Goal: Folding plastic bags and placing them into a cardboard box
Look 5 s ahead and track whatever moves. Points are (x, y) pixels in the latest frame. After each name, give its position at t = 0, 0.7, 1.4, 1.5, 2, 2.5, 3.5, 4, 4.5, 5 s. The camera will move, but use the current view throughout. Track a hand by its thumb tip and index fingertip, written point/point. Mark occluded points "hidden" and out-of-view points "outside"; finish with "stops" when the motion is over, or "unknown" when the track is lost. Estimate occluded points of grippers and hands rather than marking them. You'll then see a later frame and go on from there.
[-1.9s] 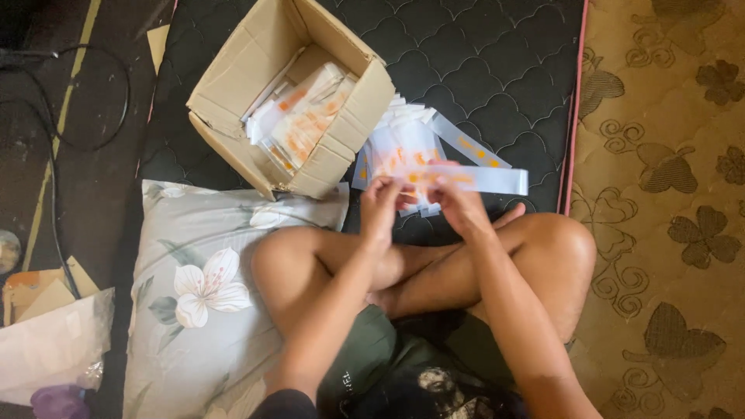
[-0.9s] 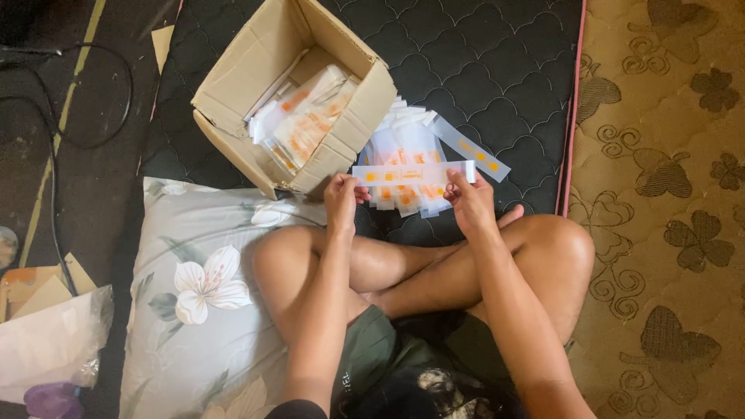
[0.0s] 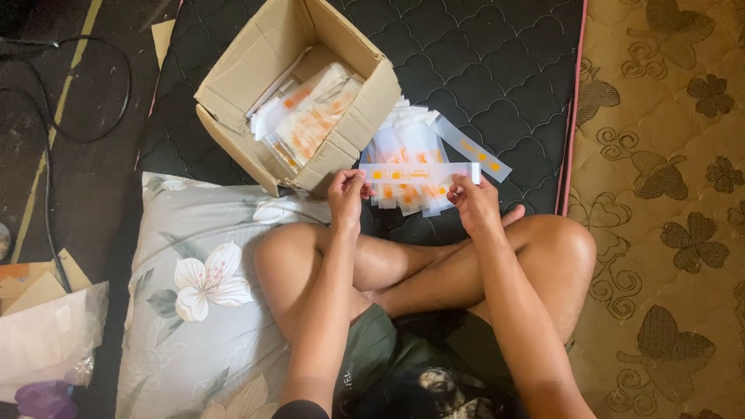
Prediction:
clear plastic bag with orange print: (418, 173) (447, 180) (414, 197) (408, 198) (394, 197) (396, 200) (413, 192) (421, 202) (399, 204) (394, 208)
left hand: (362, 173)/(362, 174) (397, 206)/(394, 204) (404, 192)/(403, 193) (393, 185)/(394, 186) (380, 168)/(381, 170) (384, 169)/(385, 170) (392, 187)/(392, 189) (404, 187)/(401, 186) (386, 177)/(389, 179) (373, 170)/(375, 172)
right hand: (455, 175)/(459, 174) (472, 167)/(470, 166) (412, 193)/(416, 187) (409, 202)/(413, 194) (402, 246)/(403, 236) (403, 254)/(398, 242) (430, 193)/(431, 190) (453, 169)/(425, 172) (422, 190)/(404, 193) (403, 217)/(402, 234)

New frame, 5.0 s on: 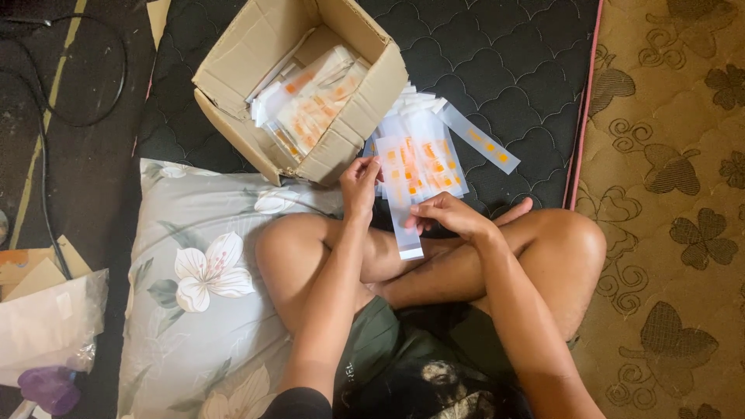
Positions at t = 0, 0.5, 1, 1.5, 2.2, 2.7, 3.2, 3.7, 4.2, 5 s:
clear plastic bag with orange print: (399, 198) (400, 197) (400, 187) (426, 165) (458, 166) (430, 160) (429, 160) (429, 160) (429, 159) (426, 175)
left hand: (378, 159)/(380, 160) (380, 159)/(380, 162) (369, 161)/(365, 158) (382, 169)/(375, 168) (411, 176)/(411, 183) (374, 163)/(377, 170) (372, 163)/(378, 169) (372, 163)/(378, 166) (371, 163)/(378, 165) (405, 176)/(409, 166)
right hand: (409, 208)/(407, 225) (407, 213)/(406, 228) (417, 208)/(415, 208) (492, 153)/(470, 150) (435, 168)/(440, 174) (468, 154)/(470, 159) (468, 156)/(469, 158) (467, 157)/(468, 158) (468, 158)/(468, 159) (436, 171)/(439, 166)

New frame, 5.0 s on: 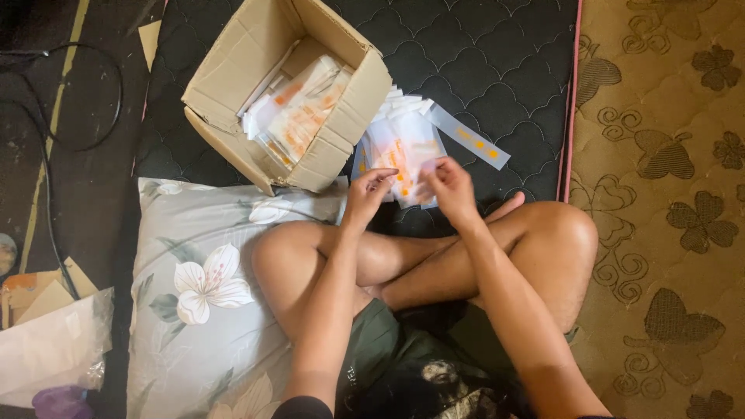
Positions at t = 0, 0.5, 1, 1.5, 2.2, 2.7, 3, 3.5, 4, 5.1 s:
clear plastic bag with orange print: (413, 177) (400, 192) (392, 199) (393, 200) (394, 202) (388, 166) (427, 167) (420, 170) (399, 164) (401, 162)
left hand: (393, 179)/(397, 169) (386, 174)/(388, 173) (379, 169)/(380, 167) (377, 171)/(380, 169) (379, 173)/(381, 170) (353, 166)/(352, 165) (395, 177)/(390, 176) (387, 181)/(387, 186) (366, 173)/(368, 179) (365, 171)/(365, 174)
right hand: (422, 172)/(425, 167) (401, 199)/(406, 193) (396, 242)/(395, 233) (400, 244)/(395, 236) (400, 243)/(397, 237) (420, 182)/(420, 180) (425, 170)/(429, 169) (428, 170)/(429, 170) (451, 161)/(453, 162) (453, 159)/(456, 161)

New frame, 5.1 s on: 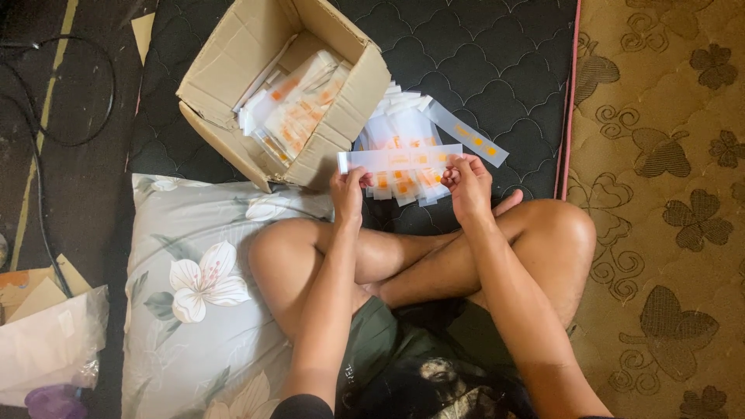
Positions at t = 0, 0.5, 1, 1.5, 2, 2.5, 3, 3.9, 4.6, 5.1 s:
clear plastic bag with orange print: (400, 158) (426, 164) (418, 204) (392, 195) (385, 205) (385, 204) (385, 204) (408, 171) (388, 186) (383, 188)
left hand: (364, 167)/(364, 171) (393, 185)/(392, 184) (407, 190)/(406, 187) (373, 162)/(373, 169) (367, 157)/(369, 165) (366, 157)/(367, 166) (364, 158)/(366, 164) (389, 172)/(377, 163) (372, 165)/(373, 165) (368, 165)/(369, 163)
right hand: (454, 156)/(456, 158) (477, 148)/(478, 148) (413, 174)/(410, 170) (398, 200)/(397, 201) (401, 234)/(397, 233) (401, 237)/(399, 235) (402, 241)/(400, 238) (441, 160)/(415, 168) (403, 200)/(395, 204) (402, 236)/(398, 242)

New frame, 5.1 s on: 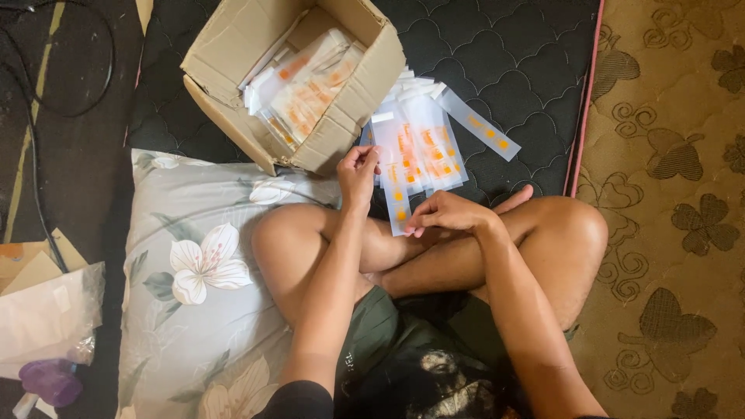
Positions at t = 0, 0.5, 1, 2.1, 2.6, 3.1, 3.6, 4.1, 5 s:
clear plastic bag with orange print: (392, 175) (396, 175) (409, 140) hidden hidden hidden hidden hidden hidden
clear plastic bag with orange print: (478, 123) (478, 123) (478, 123) (473, 106) (431, 132) hidden hidden hidden hidden
clear plastic bag with orange print: hidden hidden hidden hidden hidden (301, 102) (308, 103) (288, 59) (449, 178)
left hand: (377, 150)/(378, 148) (380, 150)/(380, 148) (397, 121)/(393, 120) (358, 106)/(361, 107) (331, 107)/(321, 108) (333, 115)/(319, 119) (323, 122)/(317, 125) (286, 102)/(281, 77) (381, 155)/(386, 152)
right hand: (410, 224)/(405, 231) (417, 227)/(412, 236) (427, 187)/(429, 193) (484, 120)/(484, 120) (420, 133)/(434, 117) (307, 93)/(308, 84) (318, 102)/(317, 99) (313, 72)/(311, 52) (448, 183)/(449, 173)

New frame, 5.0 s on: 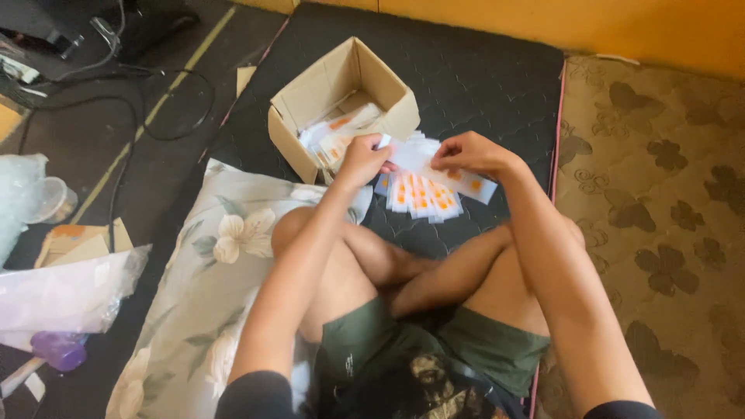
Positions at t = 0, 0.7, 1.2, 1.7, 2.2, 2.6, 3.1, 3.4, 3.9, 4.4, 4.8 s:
clear plastic bag with orange print: (435, 168) (437, 169) (428, 163) (424, 164) (434, 176) (428, 186) (420, 183) (410, 195) stops
left hand: (390, 148)/(394, 150) (393, 161)/(392, 167) (387, 158)/(387, 162) (383, 159)/(385, 163) (393, 191)/(391, 191) (425, 180)/(426, 176) (423, 151)/(424, 153) (407, 157)/(409, 158) (397, 154)/(400, 152) stops
right hand: (434, 167)/(435, 164) (472, 170)/(477, 166) (470, 163)/(469, 162) (465, 163)/(466, 164) (469, 166)/(470, 164) (439, 176)/(440, 172) (424, 180)/(429, 170) (409, 202)/(411, 194) (408, 218)/(406, 210) stops

